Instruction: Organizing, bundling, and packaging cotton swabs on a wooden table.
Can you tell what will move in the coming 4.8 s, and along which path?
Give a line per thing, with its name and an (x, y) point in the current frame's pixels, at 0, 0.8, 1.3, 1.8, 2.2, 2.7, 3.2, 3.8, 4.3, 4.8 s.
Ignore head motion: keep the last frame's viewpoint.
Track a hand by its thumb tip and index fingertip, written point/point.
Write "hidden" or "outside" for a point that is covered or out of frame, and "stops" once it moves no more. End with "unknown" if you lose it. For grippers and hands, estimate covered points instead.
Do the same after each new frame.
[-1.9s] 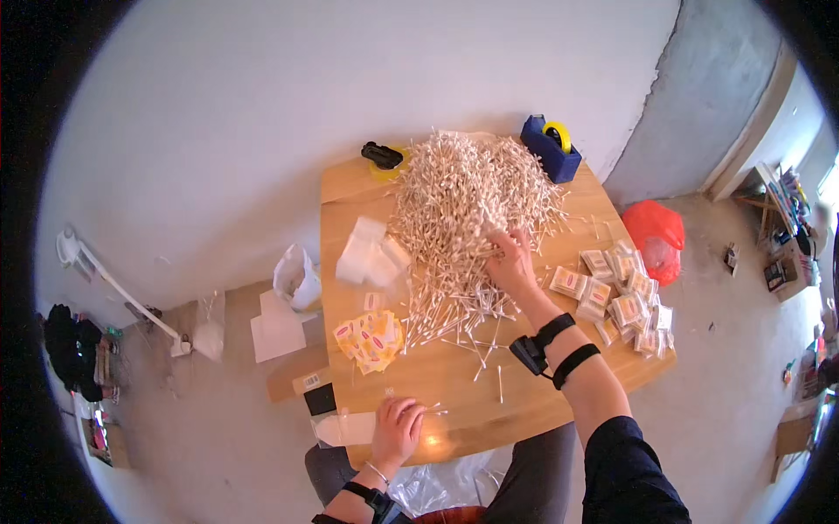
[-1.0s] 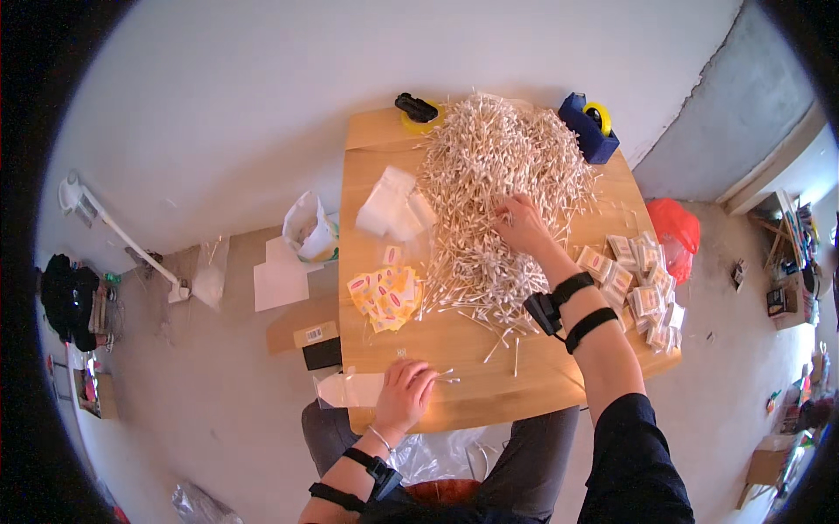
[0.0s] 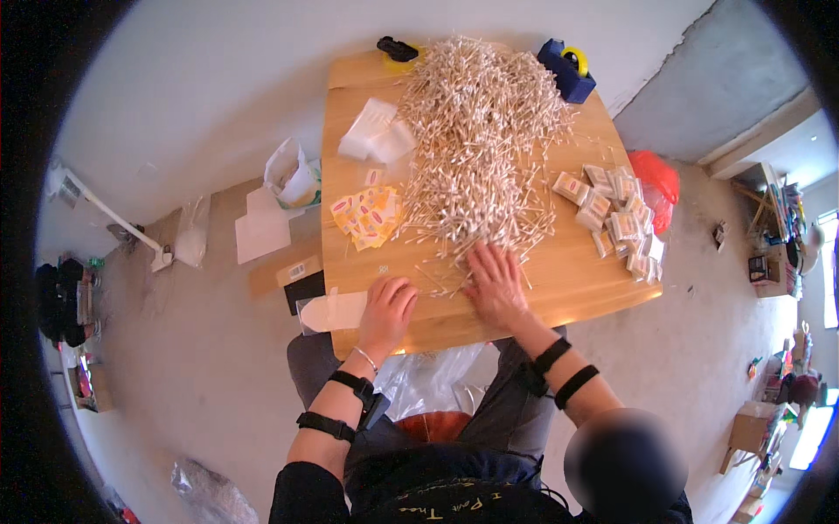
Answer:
small bundle of cotton swabs: (438, 292) (438, 292) (438, 292) (438, 292) (438, 292) (426, 310) (434, 313) (428, 303) (423, 294) (430, 299)
single cotton swab: hidden hidden hidden hidden hidden hidden (427, 328) (426, 304) (423, 364) hidden
left hand: (414, 299)/(413, 292) (415, 320)/(419, 310) (416, 318)/(403, 284) (409, 314)/(383, 276) (407, 312)/(383, 276) (401, 310)/(384, 276) (434, 334)/(420, 296) (432, 303)/(428, 296) (415, 364)/(401, 358) (417, 315)/(412, 295)
right hand: (467, 291)/(472, 252) (449, 281)/(450, 274) (471, 263)/(473, 255) (443, 279)/(442, 268) (435, 288)/(437, 285) (437, 287)/(436, 282) (447, 270)/(448, 265) (431, 316)/(433, 316) (431, 368)/(437, 365) (445, 277)/(444, 272)

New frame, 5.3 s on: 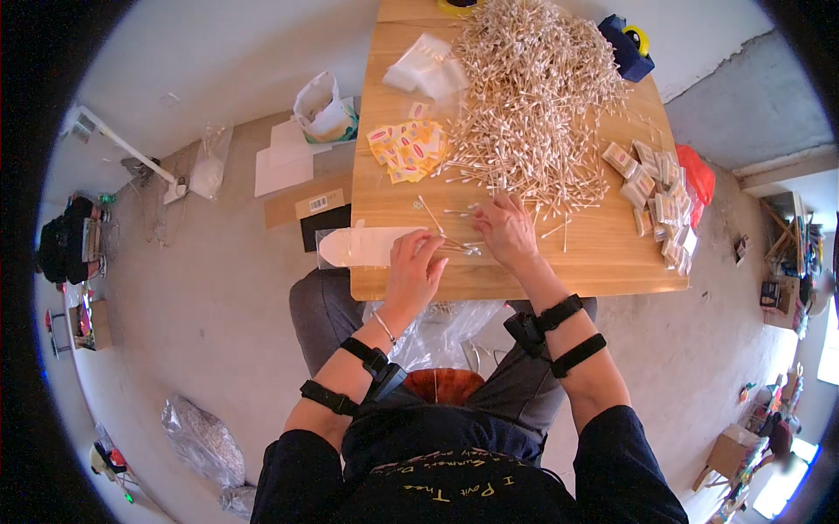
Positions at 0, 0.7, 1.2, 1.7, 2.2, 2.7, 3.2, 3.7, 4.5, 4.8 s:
small bundle of cotton swabs: (460, 248) (458, 249) (454, 249) (454, 249) (454, 249) (454, 249) (458, 255) (436, 259) (430, 248) (440, 247)
single cotton swab: hidden (478, 209) (457, 222) (469, 211) (472, 201) (469, 229) hidden hidden hidden hidden
left hand: (442, 263)/(441, 241) (439, 262)/(438, 245) (459, 238)/(447, 215) (431, 227)/(431, 231) (460, 338)/(448, 334) (433, 292)/(430, 280) (447, 260)/(449, 246) (432, 269)/(431, 257) (431, 265)/(426, 248) (424, 264)/(411, 222)
right hand: (478, 224)/(478, 215) (477, 216)/(480, 205) (463, 231)/(467, 227) (471, 214)/(472, 211) (475, 208)/(474, 200) (481, 233)/(484, 226) (475, 235)/(481, 235) (448, 255)/(444, 248) (441, 227)/(439, 219) (472, 242)/(470, 220)

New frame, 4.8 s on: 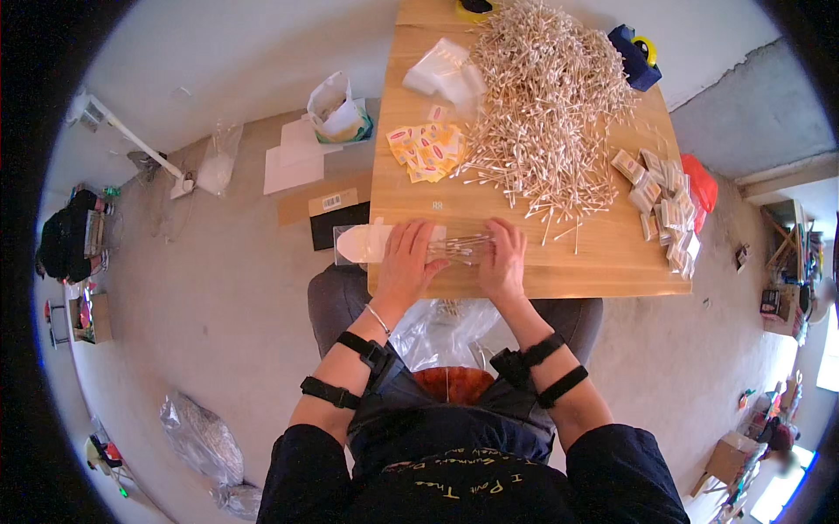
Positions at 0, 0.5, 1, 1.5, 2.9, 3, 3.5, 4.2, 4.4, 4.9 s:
single cotton swab: hidden hidden hidden hidden (538, 213) (538, 213) (519, 225) (477, 254) (480, 263) (489, 275)
left hand: (440, 263)/(429, 222) (450, 265)/(444, 226) (457, 264)/(458, 240) (458, 264)/(459, 246) (455, 261)/(440, 222) (455, 261)/(440, 222) (454, 258)/(439, 222) (463, 260)/(460, 255) (467, 273)/(463, 272) (486, 277)/(491, 269)
right hand: (488, 243)/(486, 221) (474, 251)/(488, 222) (549, 239)/(570, 234) (529, 247)/(530, 241) (545, 206)/(540, 220) (543, 206)/(537, 219) (522, 220)/(511, 231) (477, 263)/(474, 258) (481, 270)/(477, 269) (474, 288)/(474, 288)

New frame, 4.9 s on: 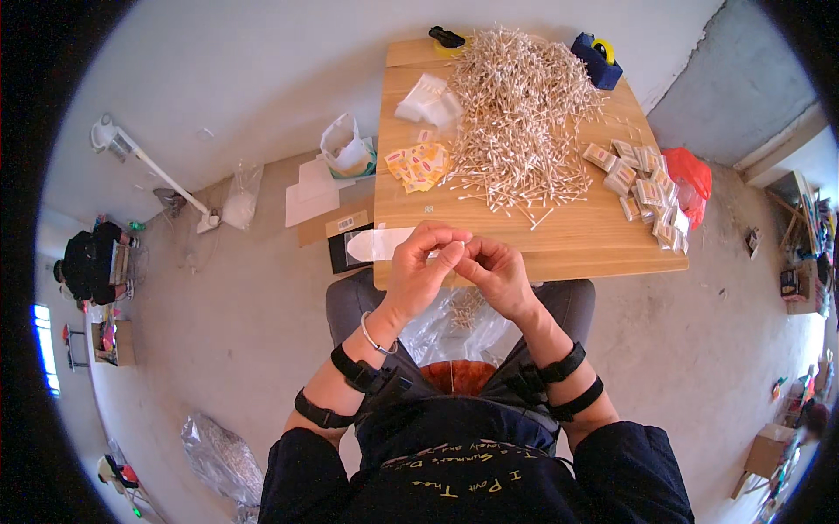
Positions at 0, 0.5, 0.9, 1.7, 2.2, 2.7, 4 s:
single cotton swab: (464, 246) (458, 254) (456, 256) (449, 270) (450, 255) hidden hidden
left hand: (457, 243)/(464, 240) (449, 241)/(464, 244) (450, 238)/(464, 242) (440, 255)/(456, 260) (440, 267)/(439, 258) (443, 268)/(445, 254) (424, 247)/(419, 228)
right hand: (453, 260)/(455, 262) (453, 268)/(451, 274) (453, 268)/(452, 270) (448, 279)/(445, 285) (458, 255)/(458, 255) (456, 241)/(457, 238) (463, 219)/(457, 230)

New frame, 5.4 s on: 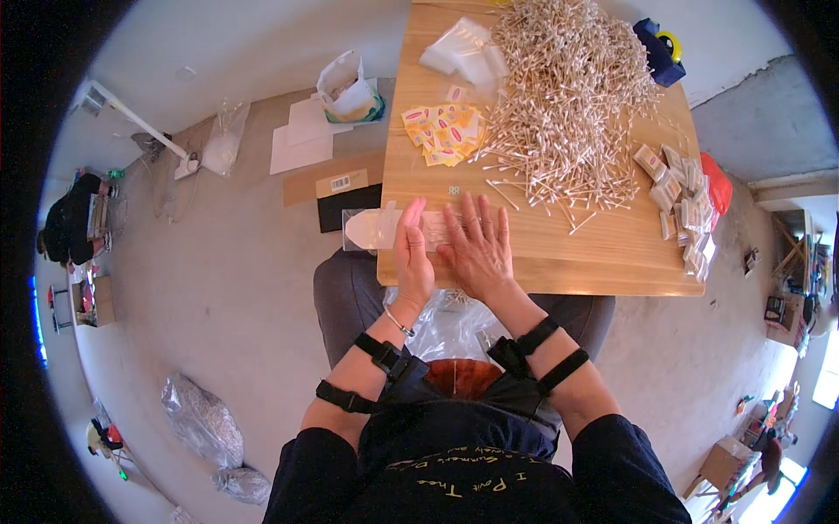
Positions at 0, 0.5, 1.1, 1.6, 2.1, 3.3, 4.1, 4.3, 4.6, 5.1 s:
right hand: (442, 249)/(457, 203) (443, 267)/(463, 220) (442, 259)/(461, 210) (474, 233)/(491, 198) (463, 241)/(484, 203) (468, 217)/(473, 187) (427, 272)/(447, 219) (438, 250)/(456, 208) (454, 225)/(466, 194) (504, 207)/(507, 200)

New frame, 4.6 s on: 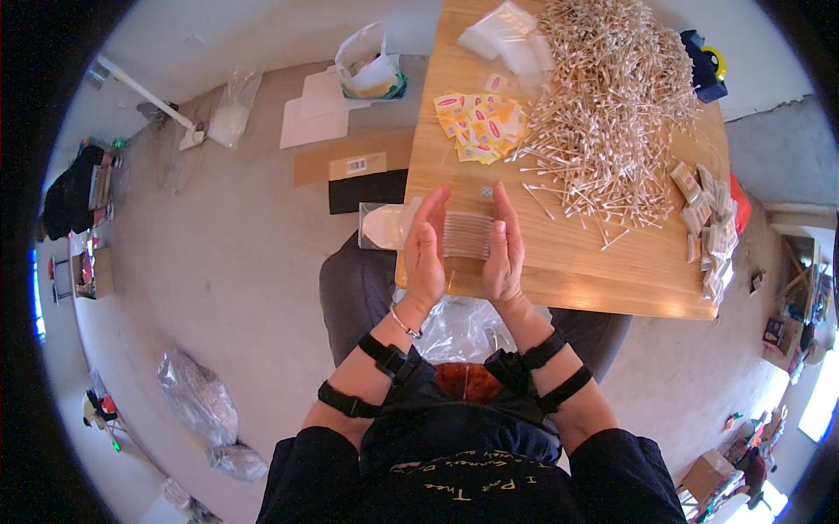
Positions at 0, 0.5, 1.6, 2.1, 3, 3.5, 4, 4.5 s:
left hand: (419, 223)/(438, 190) (402, 214)/(420, 184) (420, 221)/(435, 188) (418, 218)/(438, 186) (421, 215)/(440, 186) (433, 247)/(434, 216) (469, 283)/(458, 247) (470, 280)/(458, 245)
right hand: (482, 229)/(497, 195) (533, 211)/(537, 203) (469, 217)/(467, 198) (458, 258)/(483, 198) (468, 253)/(497, 206) (442, 266)/(473, 210) (456, 263)/(474, 207) (455, 263)/(474, 208)

